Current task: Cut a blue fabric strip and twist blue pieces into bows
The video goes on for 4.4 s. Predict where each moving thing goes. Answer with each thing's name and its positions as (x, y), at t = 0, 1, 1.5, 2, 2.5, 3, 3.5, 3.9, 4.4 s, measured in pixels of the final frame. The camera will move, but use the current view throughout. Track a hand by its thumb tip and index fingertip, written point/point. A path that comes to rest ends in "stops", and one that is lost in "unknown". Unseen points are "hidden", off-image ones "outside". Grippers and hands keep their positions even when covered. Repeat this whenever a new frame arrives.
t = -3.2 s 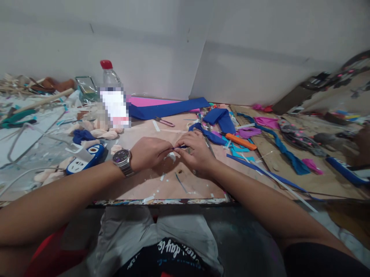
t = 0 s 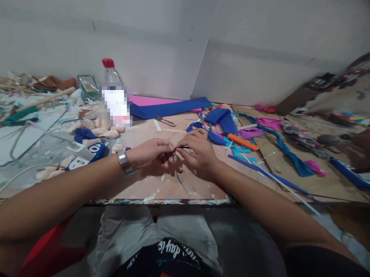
left hand: (180, 149)/(175, 156) (176, 149)/(171, 161) (173, 152)/(168, 157) (173, 149)/(169, 154) (172, 148)/(168, 153) (171, 149)/(169, 154) (175, 150)/(170, 158) (176, 146)/(171, 155) (173, 151)/(171, 152)

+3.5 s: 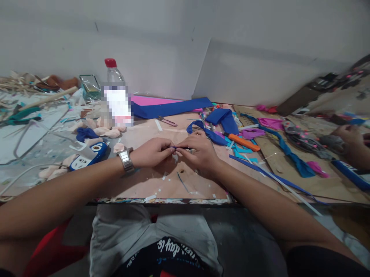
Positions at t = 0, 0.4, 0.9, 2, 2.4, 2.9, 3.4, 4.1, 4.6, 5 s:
left hand: (176, 150)/(171, 157) (178, 146)/(173, 155) (174, 151)/(172, 152) (180, 148)/(175, 158) (181, 149)/(174, 159) (177, 142)/(176, 157) (178, 148)/(173, 155) (173, 151)/(174, 151) (174, 147)/(175, 146) (173, 148)/(180, 149)

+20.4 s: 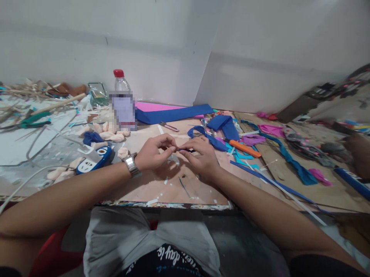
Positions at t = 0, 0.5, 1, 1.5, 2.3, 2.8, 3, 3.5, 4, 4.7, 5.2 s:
small twisted blue fabric piece: (182, 150) (185, 150) (186, 151) (185, 148) (176, 143) stops
left hand: (177, 148)/(176, 147) (161, 133)/(158, 137) (159, 132)/(154, 137) (183, 141)/(178, 147) (174, 141)/(172, 146) (174, 142)/(174, 145) (174, 143)/(174, 145) (173, 144)/(175, 145) (174, 146)/(181, 144) (173, 142)/(176, 144) (174, 145)/(178, 143)
right hand: (179, 151)/(179, 150) (179, 150)/(180, 151) (178, 152)/(178, 152) (179, 149)/(178, 149) (171, 145)/(174, 145) (175, 144)/(176, 145) (175, 144)/(177, 146) (175, 144)/(176, 146) (175, 145)/(179, 145) stops

